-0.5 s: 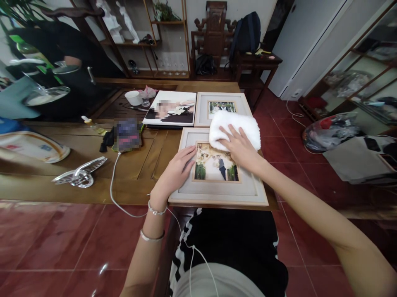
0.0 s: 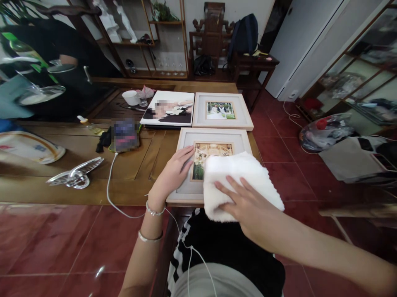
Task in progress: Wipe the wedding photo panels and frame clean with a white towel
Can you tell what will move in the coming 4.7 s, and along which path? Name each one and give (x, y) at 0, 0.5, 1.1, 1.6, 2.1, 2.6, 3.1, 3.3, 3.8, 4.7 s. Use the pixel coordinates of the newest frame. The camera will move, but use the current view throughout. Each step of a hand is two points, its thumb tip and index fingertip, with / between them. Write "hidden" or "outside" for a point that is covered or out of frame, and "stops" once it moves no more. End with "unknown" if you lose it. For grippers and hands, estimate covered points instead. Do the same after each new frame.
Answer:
white fluffy towel: (241, 186) (234, 154) (232, 162) (230, 168) (227, 137) (234, 200) (231, 136) (228, 130) (233, 194) (221, 145)
right hand: (241, 214)/(217, 206) (237, 175)/(214, 165) (235, 184)/(211, 178) (235, 198)/(208, 188) (227, 157)/(209, 150) (242, 224)/(212, 222) (231, 156)/(211, 146) (226, 147)/(209, 138) (235, 224)/(209, 216) (219, 163)/(204, 158)

